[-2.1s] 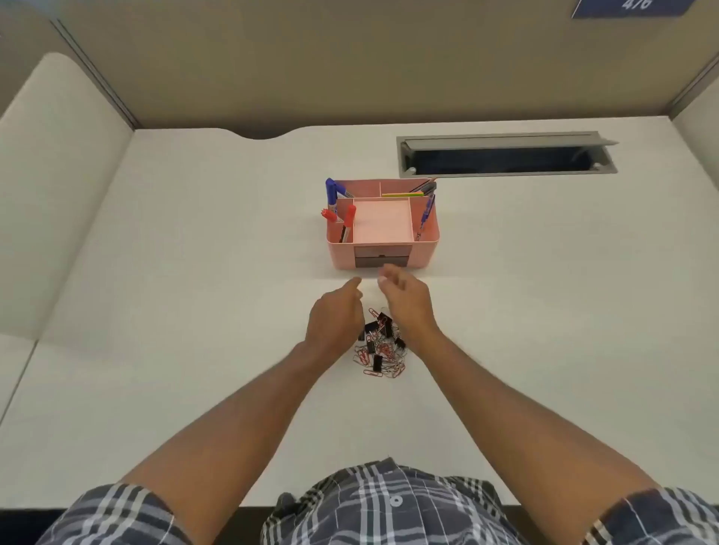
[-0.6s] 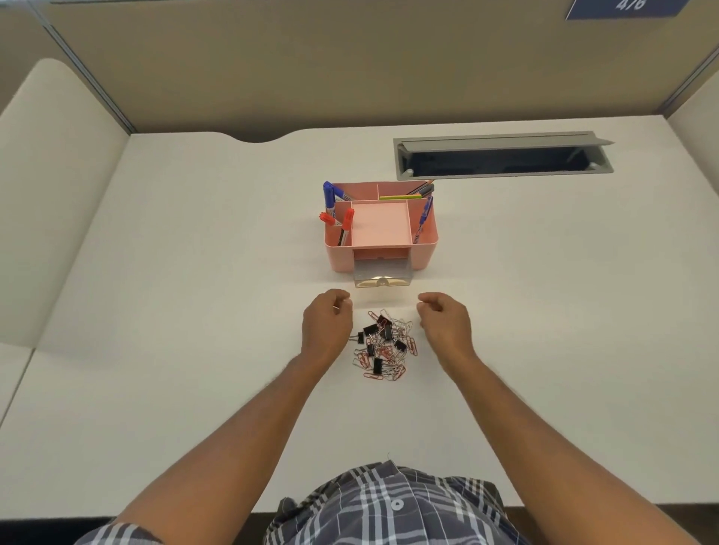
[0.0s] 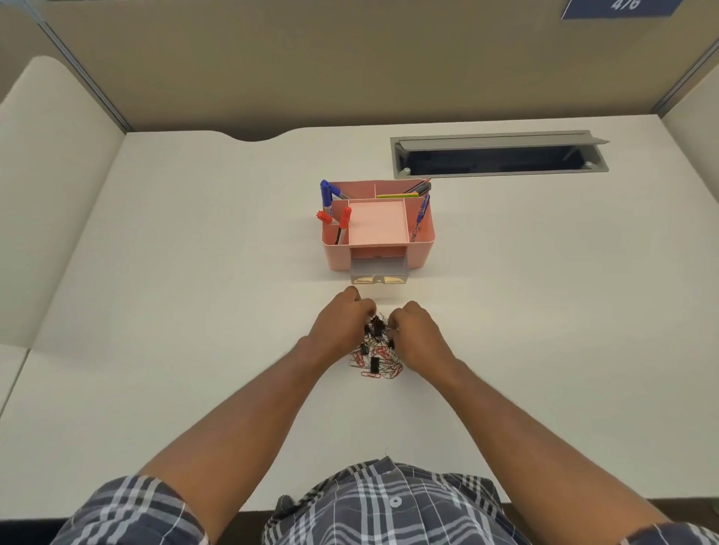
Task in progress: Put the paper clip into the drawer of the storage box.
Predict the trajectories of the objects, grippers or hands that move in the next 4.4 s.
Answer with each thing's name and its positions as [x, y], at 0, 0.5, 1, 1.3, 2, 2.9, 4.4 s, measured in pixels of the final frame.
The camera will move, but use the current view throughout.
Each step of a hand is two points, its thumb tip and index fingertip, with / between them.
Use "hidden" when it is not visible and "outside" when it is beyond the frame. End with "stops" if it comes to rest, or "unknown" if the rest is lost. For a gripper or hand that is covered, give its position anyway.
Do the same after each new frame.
left hand: [361, 316]/[370, 313] [350, 324]/[359, 314] [350, 323]/[359, 314] [380, 317]/[380, 307] [373, 316]/[385, 306] [336, 316]/[339, 313] [359, 271]/[361, 274]
right hand: [398, 331]/[394, 328] [403, 323]/[396, 321] [406, 324]/[398, 318] [401, 323]/[398, 312] [395, 317]/[387, 307] [406, 315]/[394, 312] [406, 267]/[387, 260]

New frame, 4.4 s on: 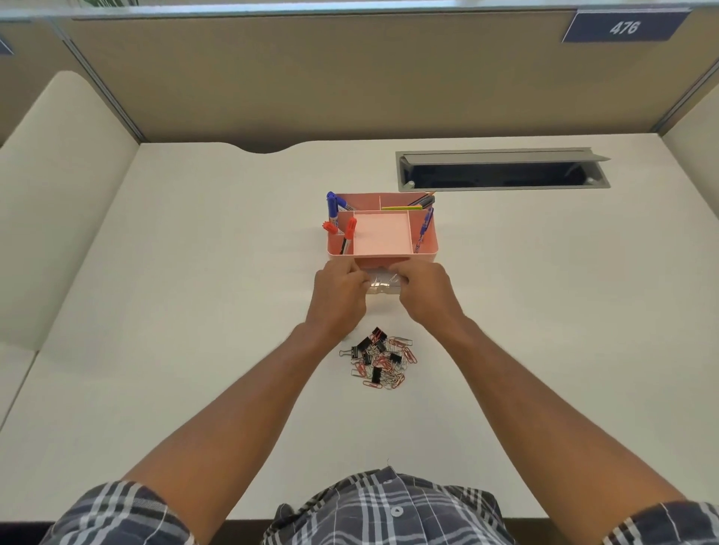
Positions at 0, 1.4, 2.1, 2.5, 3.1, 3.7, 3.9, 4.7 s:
left hand: [362, 280]/[365, 284] [378, 338]/[382, 339] [364, 278]/[370, 281] [365, 298]/[371, 300] [368, 334]/[366, 336] [370, 329]/[365, 327] [372, 326]/[363, 328] [369, 326]/[371, 330]
right hand: [409, 278]/[391, 271] [413, 339]/[403, 337] [409, 270]/[397, 266] [412, 290]/[401, 287] [385, 341]/[383, 340] [404, 335]/[402, 338] [396, 339]/[402, 342] [399, 332]/[393, 332]

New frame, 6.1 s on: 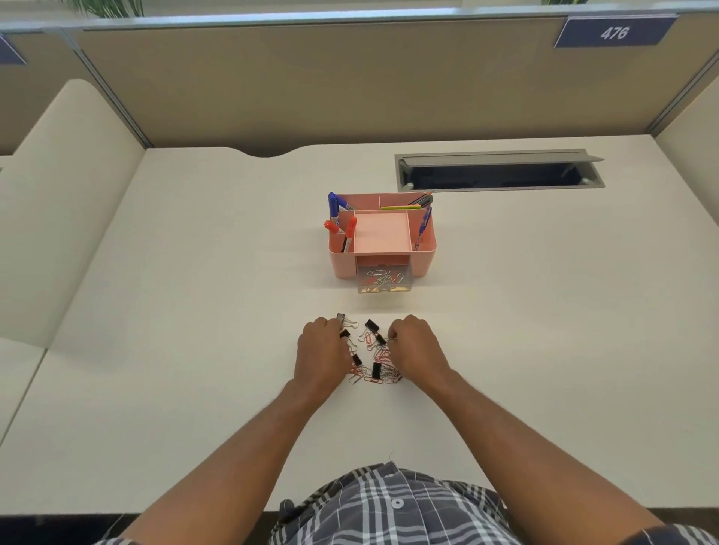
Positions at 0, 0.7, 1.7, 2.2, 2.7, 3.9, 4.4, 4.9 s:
left hand: [338, 339]/[338, 334] [361, 341]/[366, 334] [351, 349]/[352, 352] [359, 340]/[354, 340] [358, 340]/[355, 344] [360, 344]/[375, 330] [354, 352]/[360, 343] [369, 304]/[372, 307]
right hand: [404, 341]/[393, 343] [401, 332]/[401, 335] [401, 321]/[396, 316] [396, 349]/[395, 350] [397, 333]/[397, 340] [395, 330]/[407, 338] [396, 338]/[396, 338] [397, 315]/[393, 314]

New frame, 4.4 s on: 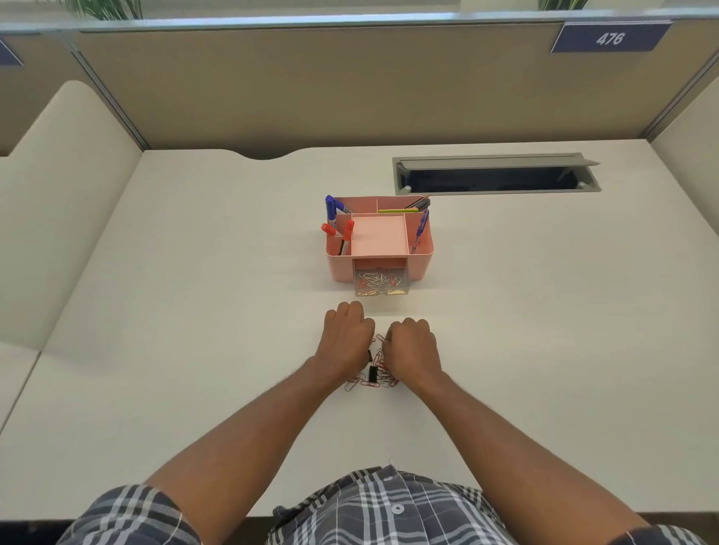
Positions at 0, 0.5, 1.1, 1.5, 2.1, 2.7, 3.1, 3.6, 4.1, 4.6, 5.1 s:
left hand: [351, 355]/[357, 346] [366, 307]/[369, 310] [354, 286]/[362, 283] [393, 348]/[395, 330] [365, 335]/[367, 336] [393, 333]/[388, 323] [390, 330]/[392, 322] [385, 331]/[385, 333] [363, 276]/[367, 281] [360, 290]/[366, 282] [340, 353]/[343, 336]
right hand: [393, 341]/[393, 341] [394, 318]/[390, 317] [405, 280]/[395, 277] [410, 356]/[409, 346] [415, 342]/[406, 344] [405, 327]/[405, 332] [413, 330]/[414, 338] [411, 328]/[411, 334] [409, 335]/[406, 337] [391, 268]/[390, 271] [388, 372]/[396, 351]

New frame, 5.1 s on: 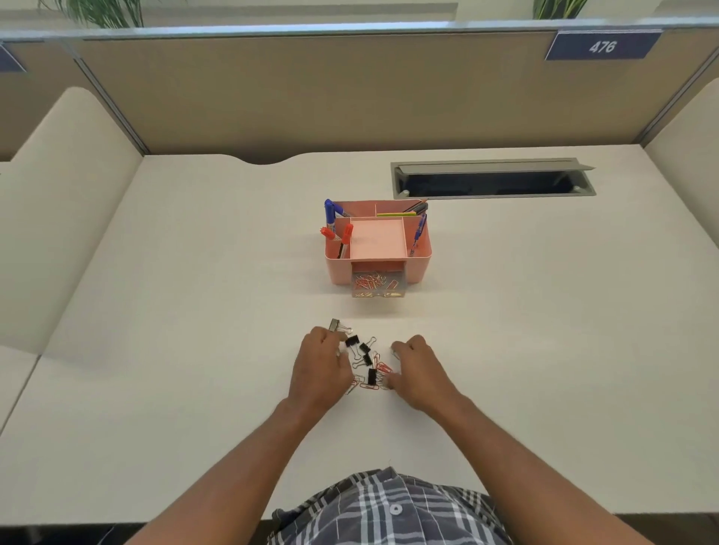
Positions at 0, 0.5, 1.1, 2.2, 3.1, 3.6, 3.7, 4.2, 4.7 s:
silver paper clip: [401, 350] [401, 350] [401, 350] [401, 350] [400, 344] [404, 327] [404, 323] hidden hidden
left hand: [339, 355]/[342, 338] [370, 362]/[372, 359] [373, 342]/[364, 339] [359, 277]/[369, 278] [355, 342]/[361, 337] [361, 338]/[364, 339] [360, 333]/[363, 340] [353, 329]/[354, 321] [365, 339]/[364, 341]
right hand: [387, 375]/[394, 354] [403, 342]/[395, 347] [393, 350]/[388, 346] [394, 273]/[392, 280] [406, 343]/[412, 349] [411, 333]/[407, 331] [408, 324]/[404, 318] [399, 329]/[395, 331] [403, 330]/[400, 329]

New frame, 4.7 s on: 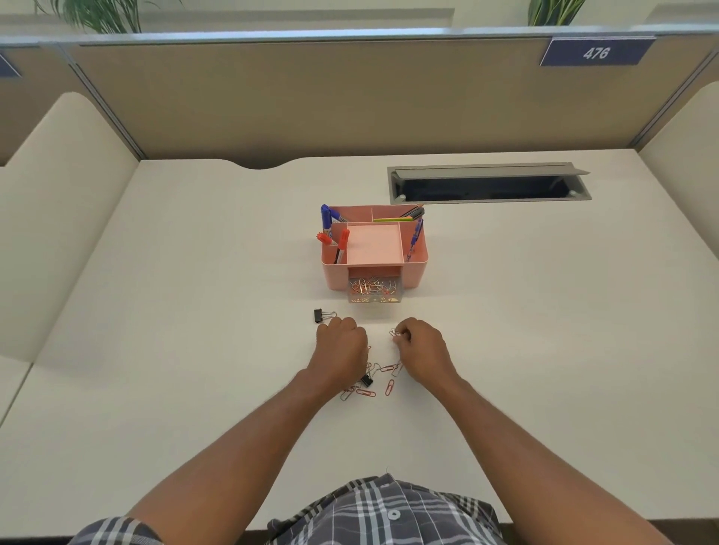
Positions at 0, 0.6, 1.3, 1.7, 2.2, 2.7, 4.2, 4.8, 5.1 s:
red paper clip: [390, 387] [390, 387] [390, 387] [390, 387] [390, 387] [397, 351] hidden hidden hidden
left hand: [362, 345]/[361, 346] [364, 289]/[369, 292] [357, 363]/[359, 364] [358, 345]/[363, 348] [357, 283]/[365, 281] [367, 351]/[377, 343] [323, 320]/[332, 314] [329, 367]/[330, 367] [326, 353]/[329, 355]
right hand: [400, 335]/[397, 334] [390, 282]/[383, 285] [392, 358]/[389, 359] [404, 342]/[400, 346] [389, 266]/[382, 266] [402, 341]/[406, 343] [376, 332]/[368, 323] [386, 349]/[376, 341] [396, 348]/[386, 343]

